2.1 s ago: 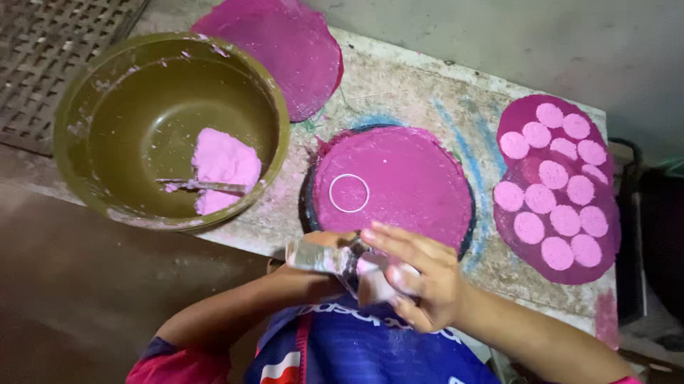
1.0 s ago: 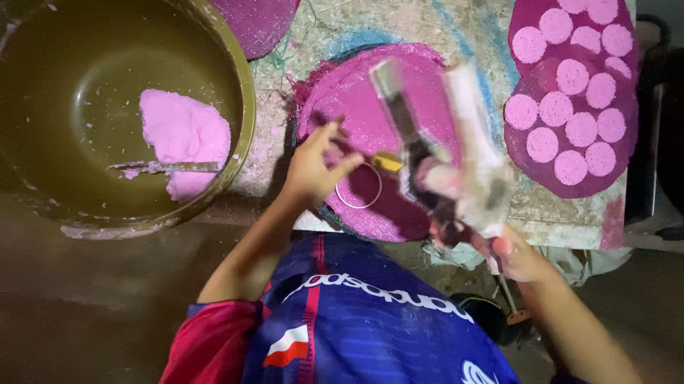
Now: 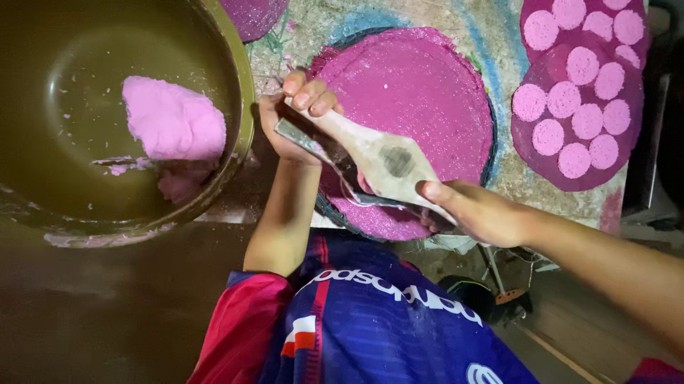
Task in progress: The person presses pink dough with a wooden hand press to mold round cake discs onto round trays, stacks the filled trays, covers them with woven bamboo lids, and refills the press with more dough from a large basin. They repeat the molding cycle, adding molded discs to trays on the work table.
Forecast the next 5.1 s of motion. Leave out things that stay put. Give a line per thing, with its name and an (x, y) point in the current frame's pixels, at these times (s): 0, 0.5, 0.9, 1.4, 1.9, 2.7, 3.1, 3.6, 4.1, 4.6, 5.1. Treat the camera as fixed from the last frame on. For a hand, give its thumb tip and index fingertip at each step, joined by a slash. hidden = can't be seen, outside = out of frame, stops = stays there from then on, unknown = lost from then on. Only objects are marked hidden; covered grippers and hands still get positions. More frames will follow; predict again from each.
wooden hand press with brass nozzle: (383, 169) (404, 159) (383, 166) (401, 158) (426, 165) (495, 162) (491, 156) (462, 161) (398, 131) (405, 124) (397, 130)
white ring mold: (362, 182) (362, 182) (362, 182) (362, 182) (362, 182) (346, 131) (364, 146) (369, 151) stops
round pink mesh tray with dark rim: (404, 130) (404, 130) (404, 130) (404, 130) (404, 130) (404, 130) (413, 128) (413, 120) stops
left hand: (275, 95)/(290, 98) (309, 87)/(326, 87) (289, 86)/(305, 94) (304, 76)/(325, 80) (343, 134)/(347, 130) (343, 143)/(326, 87) (317, 156)/(320, 123) (353, 165)/(371, 140) (275, 54)/(311, 73) (302, 51)/(324, 70) (296, 55)/(322, 77)
right hand: (430, 185)/(431, 230) (441, 178)/(445, 206) (421, 183)/(420, 218) (433, 174)/(436, 208) (482, 210)/(433, 196) (542, 217)/(467, 184) (540, 202)/(465, 185) (508, 200)/(456, 204) (436, 146)/(439, 184) (432, 143)/(444, 158) (429, 143)/(437, 170)

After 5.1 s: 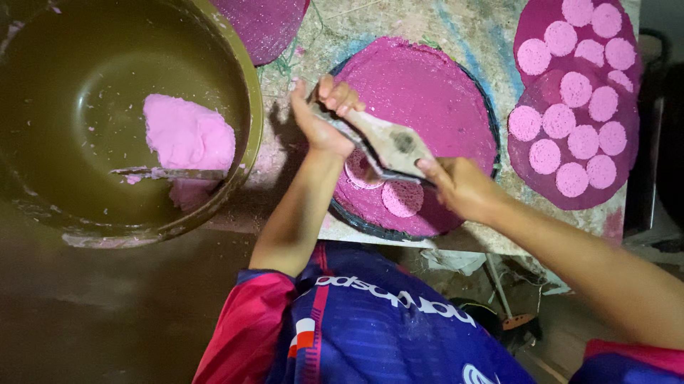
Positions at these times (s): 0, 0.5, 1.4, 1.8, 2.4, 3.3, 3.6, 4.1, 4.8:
wooden hand press with brass nozzle: (391, 147) (389, 132) (457, 161) (488, 157) (519, 164) (421, 303) (313, 309) (78, 181) (46, 166)
white ring mold: (366, 166) (366, 166) (362, 163) (362, 160) (356, 156) (377, 100) stops
narrow dough spatula: (169, 173) (169, 173) (169, 173) (169, 173) (169, 173) (169, 173) (169, 173) (169, 173) (204, 172)
left hand: (299, 78)/(322, 97) (290, 61)/(318, 81) (355, 183)/(344, 175) (347, 163)/(345, 161) (361, 185)/(340, 119) (390, 302)/(404, 276) (275, 276)/(276, 264) (102, 212)/(122, 190) (67, 144)/(37, 131)
right hand: (421, 160)/(431, 185) (413, 148)/(419, 149) (486, 210)/(450, 192) (512, 212)/(473, 194) (537, 215)/(491, 196) (500, 322)/(484, 258) (388, 320)/(396, 280) (146, 74)/(84, 47) (214, 123)/(208, 118)

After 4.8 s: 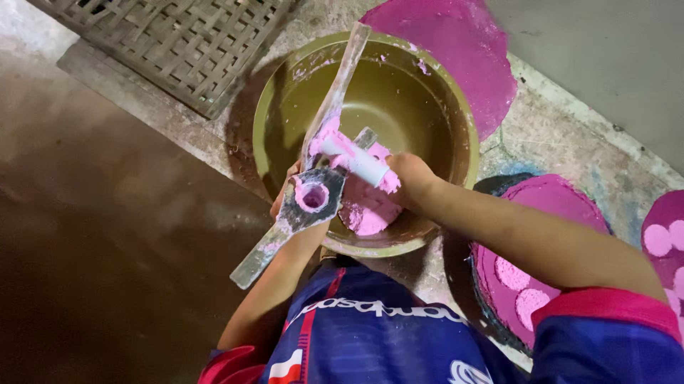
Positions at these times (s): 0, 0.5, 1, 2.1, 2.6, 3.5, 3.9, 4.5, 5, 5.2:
wooden hand press with brass nozzle: (318, 181) (320, 182) (363, 200) (360, 140) (368, 182) (339, 172) (304, 138) (331, 130) (371, 155) (464, 242)
narrow dough spatula: (403, 231) (410, 236) (460, 214) (404, 179) (401, 182) (394, 190) (386, 168) (389, 175) hidden hidden
lump of pink dough: (370, 201) (382, 203) (403, 227) (386, 201) (383, 208) stops
left hand: (339, 173)/(332, 158) (337, 177)/(318, 157) (379, 205)/(374, 153) (369, 153)/(355, 108) (380, 188)/(386, 164) (344, 181)/(352, 136) (331, 154)/(325, 132) (332, 141)/(321, 103) (357, 200)/(372, 186) (428, 270)/(446, 235)
right hand: (396, 188)/(387, 179) (446, 240)/(431, 234) (496, 219)/(474, 205) (424, 206)/(420, 182) (414, 217)/(411, 203) (431, 220)/(434, 198) (436, 210)/(426, 175) (394, 185)/(390, 166) (440, 197)/(443, 140) (580, 233)/(517, 162)

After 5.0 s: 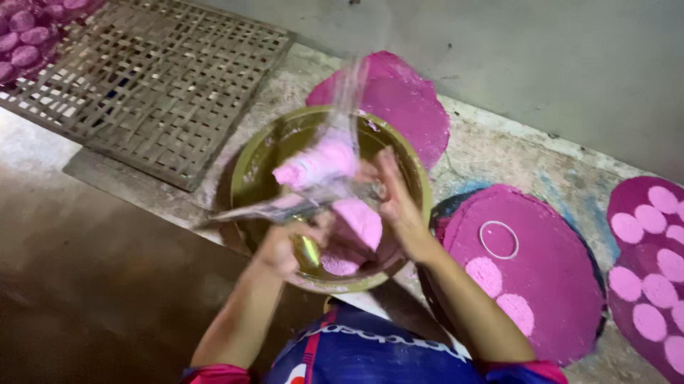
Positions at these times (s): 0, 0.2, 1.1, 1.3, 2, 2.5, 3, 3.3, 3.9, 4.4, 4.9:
wooden hand press with brass nozzle: (315, 190) (403, 246) (543, 343) (562, 338) (651, 368) (654, 368) (644, 351) (583, 322) (557, 285) (522, 278) (509, 262)
white ring mold: (498, 240) (498, 240) (498, 240) (498, 240) (498, 240) (498, 240) (491, 275) (499, 285) stops
round pink mesh tray with dark rim: (518, 272) (518, 272) (518, 272) (510, 280) (492, 273) (517, 268) (547, 269) stops
left hand: (314, 232)/(326, 218) (385, 282)/(396, 248) (532, 359)/(550, 322) (468, 253)/(458, 220) (446, 340)/(453, 334) (457, 317)/(459, 309) (476, 303)/(479, 290) (497, 285)/(490, 249) (480, 223)/(493, 211) (451, 214)/(461, 212) (446, 195)/(456, 199)
right hand: (374, 212)/(371, 167) (473, 212)/(425, 170) outside/(535, 351) outside/(573, 359) outside/(603, 377) outside/(607, 379) outside/(601, 361) outside/(558, 353) (603, 308)/(568, 338) (563, 291)/(563, 341) (545, 283)/(543, 317)

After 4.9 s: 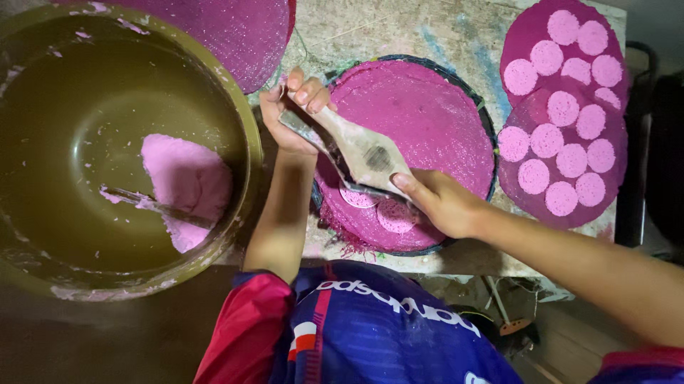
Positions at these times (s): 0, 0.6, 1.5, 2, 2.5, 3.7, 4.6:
wooden hand press with brass nozzle: (366, 160) (381, 157) (514, 174) (519, 180) (394, 186) (358, 142) (408, 119)
white ring mold: (360, 189) (360, 189) (354, 146) (370, 104) stops
left hand: (278, 91)/(291, 94) (292, 88)/(310, 88) (352, 175)/(336, 105) (342, 177)/(343, 164) (296, 103)/(352, 97) (262, 80)/(289, 96) (332, 138)/(324, 93)
right hand: (400, 177)/(410, 207) (414, 171)/(419, 196) (560, 226)/(490, 195) (561, 234)/(490, 206) (441, 189)/(425, 217) (391, 150)/(401, 174) (448, 149)/(427, 154)

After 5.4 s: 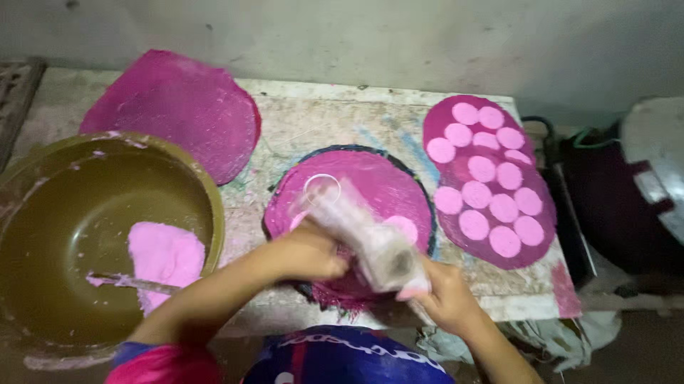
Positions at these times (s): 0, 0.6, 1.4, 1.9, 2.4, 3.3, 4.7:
wooden hand press with brass nozzle: (374, 251) outside (28, 293) (43, 292) (78, 275) (121, 262) (56, 243)
narrow dough spatula: (134, 283) (134, 283) (183, 255) (205, 242) (208, 246) (181, 247) (8, 221)
lump of pink dough: (166, 261) (166, 261) (166, 261) (145, 266) (51, 294) outside outside
left hand: (350, 281)/(363, 219) outside/(234, 380) (63, 290)/(63, 290) (76, 266)/(46, 262) (94, 265)/(37, 244) (126, 258)/(100, 230) (66, 241)/(28, 226)
right hand: (408, 295)/(417, 280) outside/(321, 369) (158, 267)/(165, 259) (214, 248)/(200, 245) (207, 243)/(203, 243) (161, 265)/(154, 256) (74, 256)/(32, 227)

